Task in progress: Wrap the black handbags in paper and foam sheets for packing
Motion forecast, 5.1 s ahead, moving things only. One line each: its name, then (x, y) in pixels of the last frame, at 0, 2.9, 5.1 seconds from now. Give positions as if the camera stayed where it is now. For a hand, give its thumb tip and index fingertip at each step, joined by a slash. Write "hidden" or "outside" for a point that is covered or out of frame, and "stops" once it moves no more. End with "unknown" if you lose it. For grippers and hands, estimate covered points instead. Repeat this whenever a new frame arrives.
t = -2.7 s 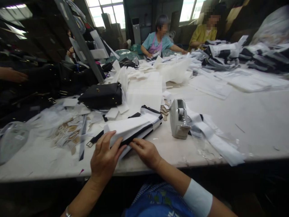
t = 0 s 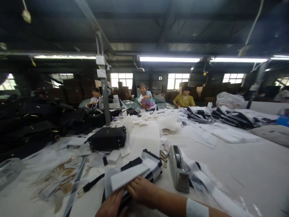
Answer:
translucent white paper strip: hidden (198, 173) (206, 184)
right hand: (128, 195)/(126, 189) (203, 181)/(203, 183) (199, 182)/(198, 168)

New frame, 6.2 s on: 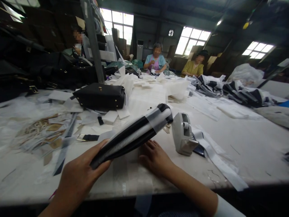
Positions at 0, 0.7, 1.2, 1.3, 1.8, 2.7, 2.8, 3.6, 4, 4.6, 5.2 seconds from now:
flat black handbag bundled with white foam and paper: (132, 134) (141, 135) (148, 145) (152, 149) (147, 154) (139, 155) (138, 156) (139, 153) stops
translucent white paper strip: (144, 178) (131, 180) (127, 184) (127, 193) (123, 124) (123, 124) (123, 124) (129, 122) (125, 125) (130, 123) (130, 119)
left hand: (107, 158)/(107, 139) (117, 156)/(116, 139) (123, 164)/(127, 148) (125, 168)/(130, 153) (125, 178)/(130, 164) (122, 179)/(132, 166) (122, 180)/(132, 165) (123, 180)/(132, 165) (122, 179)/(131, 164) (124, 178)/(131, 163) (123, 176)/(131, 162)
right hand: (140, 155)/(140, 143) (126, 167)/(126, 151) (132, 192)/(128, 172) (133, 195)/(127, 178) (135, 207)/(126, 184) (122, 133)/(118, 132) (123, 141)/(117, 139) (127, 129)/(130, 129) (122, 132)/(125, 130) (124, 129)/(125, 133) (122, 129)/(123, 132)

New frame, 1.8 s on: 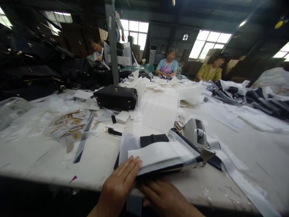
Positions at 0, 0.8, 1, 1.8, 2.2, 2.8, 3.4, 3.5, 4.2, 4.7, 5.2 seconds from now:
flat black handbag bundled with white foam and paper: (158, 156) (149, 155) (148, 156) (149, 153) (151, 153) (151, 155) (150, 154) (151, 155) (155, 149) (153, 150) (159, 151)
translucent white paper strip: (135, 196) (135, 196) (135, 196) (141, 123) (137, 125) (142, 124) (144, 120) (145, 122) (142, 169) (138, 165) (136, 160)
left hand: (135, 175)/(141, 163) (132, 176)/(142, 165) (132, 176)/(142, 165) (132, 177)/(141, 164) (132, 176)/(141, 163) (134, 176)/(142, 162) (133, 173)/(142, 161) (133, 174)/(141, 162) (130, 174)/(137, 168) (136, 175)/(138, 166) (138, 178)/(140, 168)
right hand: (143, 207)/(135, 182) (134, 133)/(130, 131) (134, 140)/(128, 137) (138, 129)/(140, 130) (133, 131)/(137, 129) (136, 129)/(136, 133) (134, 128)/(134, 132) (135, 131)/(135, 133) (138, 156)/(127, 151) (145, 168)/(131, 161) (141, 174)/(135, 163)

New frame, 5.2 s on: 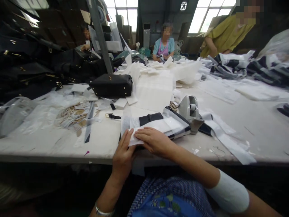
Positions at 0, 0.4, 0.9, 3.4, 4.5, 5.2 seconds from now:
translucent white paper strip: (135, 136) (136, 138) (137, 151) (132, 135) (135, 138) (134, 139)
right hand: (140, 144)/(134, 137) (147, 173)/(137, 169) (142, 175)/(136, 173) (138, 133)/(129, 133) (140, 142)/(134, 139) (142, 165)/(135, 161)

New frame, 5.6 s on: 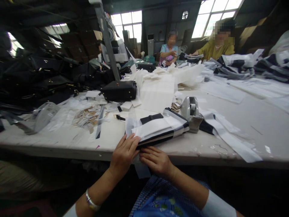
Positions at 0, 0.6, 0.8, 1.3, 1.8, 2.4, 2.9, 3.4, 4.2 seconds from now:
flat black handbag bundled with white foam and paper: (156, 128) (154, 127) (154, 126) (151, 123) (148, 122) (147, 121) (149, 122) (154, 124) (155, 125)
translucent white paper strip: (140, 160) (142, 160) (141, 157) (140, 142) (136, 134) (136, 131) (136, 132) (137, 131) (139, 131)
left hand: (139, 148)/(141, 138) (136, 147)/(141, 139) (135, 147)/(139, 138) (131, 149)/(139, 138) (131, 145)/(134, 136) (132, 136)/(130, 128) (136, 138)/(133, 133) (133, 137)/(132, 129) (134, 134)/(139, 133)
right hand: (145, 161)/(141, 160) (147, 165)/(141, 163) (145, 152)/(140, 152) (141, 137)/(137, 137) (140, 132)/(139, 134) (141, 131)/(141, 133) (140, 131)/(141, 135) (143, 130)/(141, 129) (143, 128)/(142, 128)

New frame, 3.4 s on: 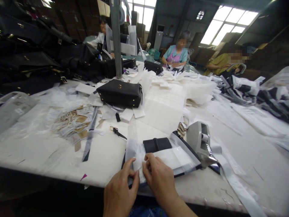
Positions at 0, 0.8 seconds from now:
left hand: (134, 172)/(134, 159) (135, 168)/(141, 167)
right hand: (147, 163)/(145, 162) (147, 157)/(145, 156)

